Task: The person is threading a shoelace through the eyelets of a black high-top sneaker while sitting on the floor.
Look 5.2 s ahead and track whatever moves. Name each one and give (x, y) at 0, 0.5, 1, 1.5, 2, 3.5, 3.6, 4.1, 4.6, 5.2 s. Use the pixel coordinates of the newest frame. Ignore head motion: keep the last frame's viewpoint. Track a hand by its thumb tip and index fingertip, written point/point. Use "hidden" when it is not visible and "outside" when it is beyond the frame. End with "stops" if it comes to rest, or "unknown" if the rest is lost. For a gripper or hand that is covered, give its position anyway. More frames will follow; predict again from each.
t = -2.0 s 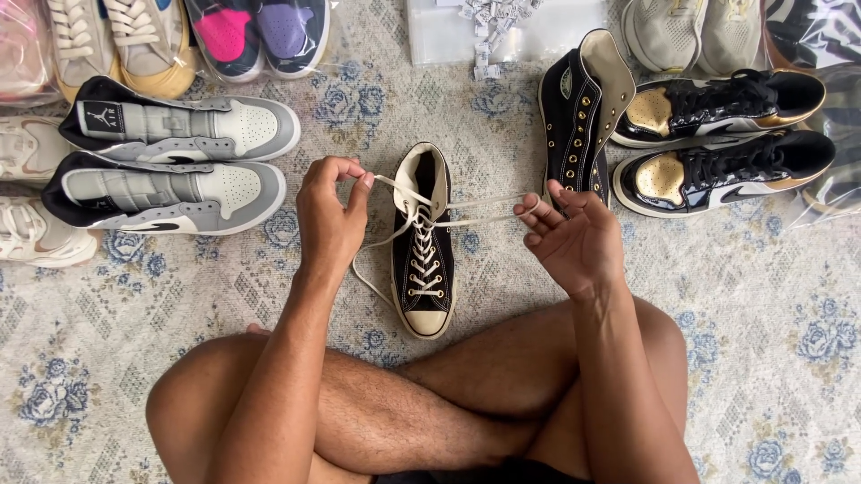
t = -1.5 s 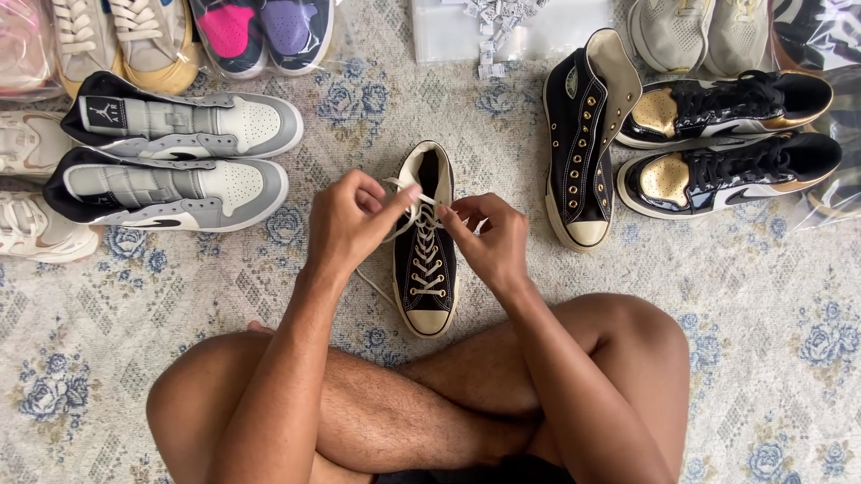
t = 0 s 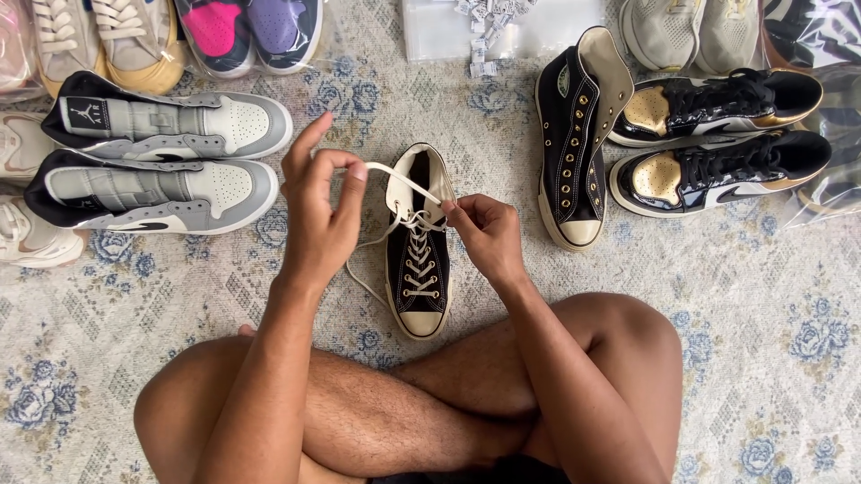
white shoelace: (414, 212) (403, 207) (406, 209) (426, 241) (429, 238) (429, 237) (430, 237) (429, 249) (424, 221) (427, 233)
left hand: (362, 165)/(363, 171) (193, 150)/(205, 150) (175, 148)/(184, 151) (431, 188)/(424, 187) (430, 196)/(425, 200) (425, 206)/(428, 200) (426, 205)/(429, 198) (434, 209)/(435, 204) (406, 191)/(408, 194) (409, 252)/(413, 261)
right hand: (447, 205)/(448, 218) (449, 206)/(449, 218) (433, 228)/(434, 216) (427, 218)/(427, 213) (455, 210)/(447, 214) (450, 210)/(455, 211) (449, 210)/(454, 211) (446, 202)/(459, 179) (452, 195)/(457, 184) (451, 200)/(455, 220)

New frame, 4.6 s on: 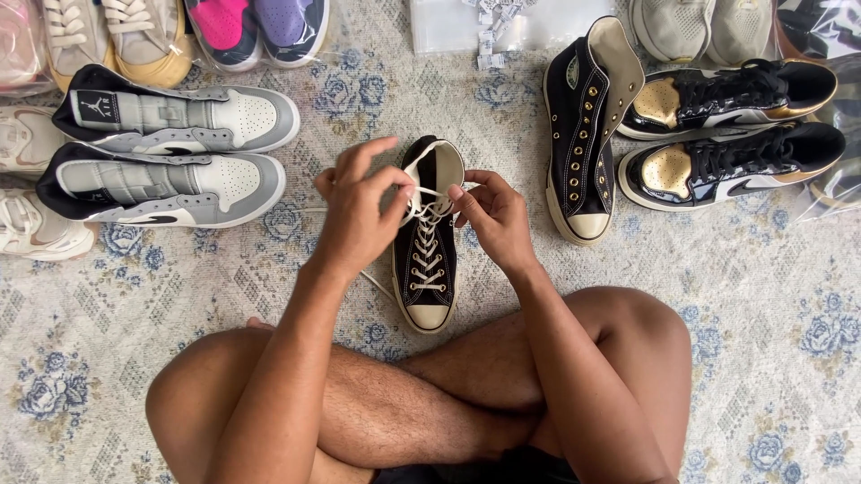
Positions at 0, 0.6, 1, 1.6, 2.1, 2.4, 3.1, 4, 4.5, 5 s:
black high-top sneaker: (428, 238) (428, 235) (430, 232) (429, 227) (432, 222) (431, 221) (436, 211) (438, 255) (435, 239) (432, 228)
white shoelace: (425, 215) (428, 227) (431, 227) (432, 244) (434, 233) (431, 232) (435, 229) (434, 279) (427, 299) (398, 331)
left hand: (408, 185)/(410, 187) (410, 246)/(414, 255) (420, 248)/(411, 257) (431, 242)/(435, 250) (412, 263)/(422, 263) (437, 291)/(430, 307) (438, 288)/(419, 305) (413, 222)/(445, 177) (456, 269)/(457, 215) (451, 277)/(458, 211)
right hand: (454, 189)/(459, 178) (453, 194)/(457, 214) (441, 228)/(446, 230) (437, 252)/(440, 257) (439, 255)/(443, 263) (445, 245)/(448, 253) (452, 265)/(453, 270) (458, 274)/(453, 282) (465, 208)/(455, 235) (487, 175)/(472, 245)

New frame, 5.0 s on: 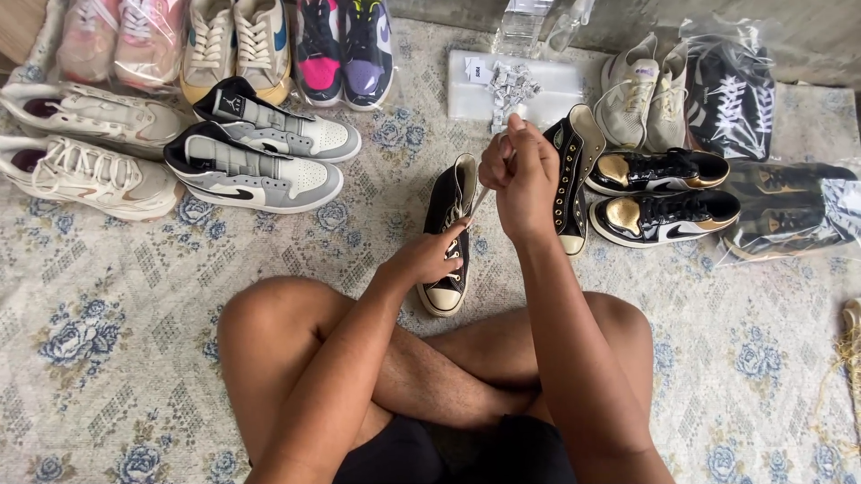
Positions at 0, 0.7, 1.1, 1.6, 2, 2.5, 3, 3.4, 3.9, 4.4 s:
white shoelace: (460, 218) (450, 211) (448, 211) (453, 236) (448, 237) (449, 231) (454, 213) (455, 209) (457, 207) (448, 231)
left hand: (461, 263)/(466, 221) (454, 197)/(454, 203) (438, 173)/(431, 195) (457, 234)/(453, 232) (455, 236)/(452, 241) (447, 229)/(433, 201) (458, 235)/(436, 203) (461, 237)/(438, 206) (463, 238)/(436, 206) (454, 206)/(443, 223)
right hand: (520, 118)/(509, 155) (509, 123)/(495, 145) (492, 137)/(481, 162) (443, 201)/(463, 222) (453, 218)/(453, 228) (453, 216)/(454, 230) (465, 183)/(460, 206) (470, 167)/(465, 188) (472, 167)/(469, 186) (441, 258)/(440, 262)

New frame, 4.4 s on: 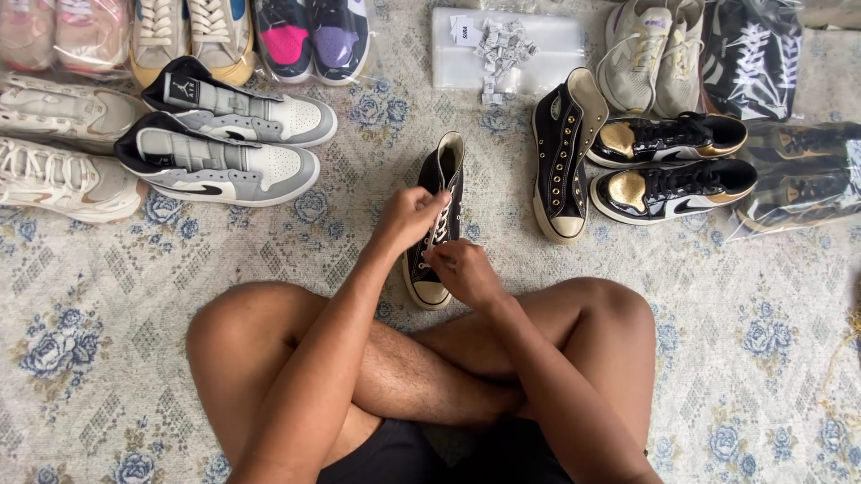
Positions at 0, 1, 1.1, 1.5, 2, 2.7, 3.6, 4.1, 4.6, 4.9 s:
white shoelace: (439, 226) (424, 240) (428, 231) (424, 228) (418, 234) (424, 245) (430, 247) (413, 254) (382, 270) (389, 262)
left hand: (445, 198)/(434, 215) (441, 198)/(449, 209) (438, 193)/(446, 203) (407, 168)/(417, 177) (377, 162)/(389, 173) (406, 184)/(410, 199) (432, 205)/(427, 197) (442, 213)/(447, 211) (432, 187)/(435, 193) (446, 199)/(438, 146)
right hand: (431, 258)/(430, 261) (409, 269)/(418, 244) (418, 253)/(418, 245) (433, 246)/(426, 258) (444, 274)/(441, 289) (457, 259)/(466, 276) (443, 233)/(473, 187) (467, 248)/(481, 171) (464, 200)/(465, 194) (473, 201)/(480, 207)

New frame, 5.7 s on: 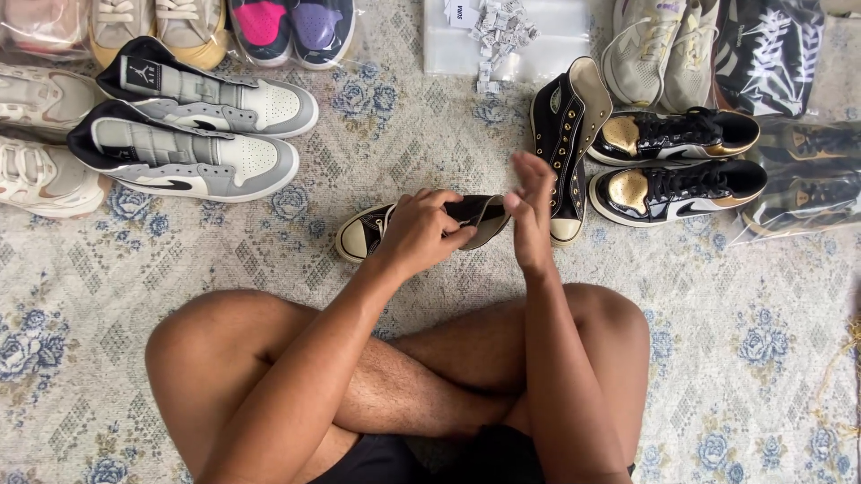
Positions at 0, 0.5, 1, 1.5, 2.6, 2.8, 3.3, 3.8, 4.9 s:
white shoelace: (385, 226) (385, 226) hidden hidden (443, 215) (439, 208) (419, 217) (420, 216) (411, 221)
left hand: (473, 231)/(460, 234) (468, 234)/(473, 195) (452, 209)/(462, 195) (443, 199)/(463, 194) (438, 230)/(452, 189) (429, 223)/(457, 169) (409, 273)/(393, 200) (398, 270)/(389, 201) (422, 225)/(395, 201)
right hand: (504, 195)/(525, 154) (484, 220)/(493, 225) (460, 209)/(469, 206) (454, 212)/(461, 212) (453, 205)/(455, 203) (431, 218)/(465, 174) (436, 206)/(453, 165) (445, 206)/(461, 160) (445, 215)/(459, 166)

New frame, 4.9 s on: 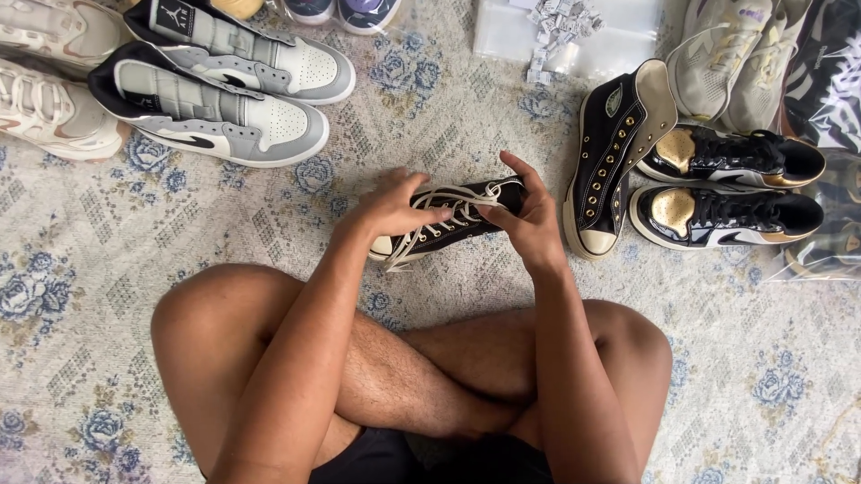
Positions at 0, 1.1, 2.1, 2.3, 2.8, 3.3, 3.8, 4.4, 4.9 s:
black high-top sneaker: (447, 218) (469, 256) (472, 224) (473, 216) (475, 214) (477, 215) (477, 218) (480, 217) (485, 216)
white shoelace: (441, 212) (478, 240) (474, 223) (473, 217) (472, 220) (476, 224) stops
left hand: (452, 217)/(424, 182) (491, 219)/(475, 174) (467, 222)/(459, 173) (456, 215)/(452, 212) (474, 217)/(465, 223) (470, 219)/(464, 228) (470, 217)/(464, 223) (478, 182)/(487, 147) (499, 208)/(498, 177)
right hand: (481, 211)/(504, 155) (513, 216)/(530, 156) (500, 205)/(523, 141) (488, 201)/(514, 139) (492, 198)/(506, 147) (490, 232)/(483, 223) (476, 229)/(478, 226) (516, 184)/(522, 169) (515, 191)/(517, 186)

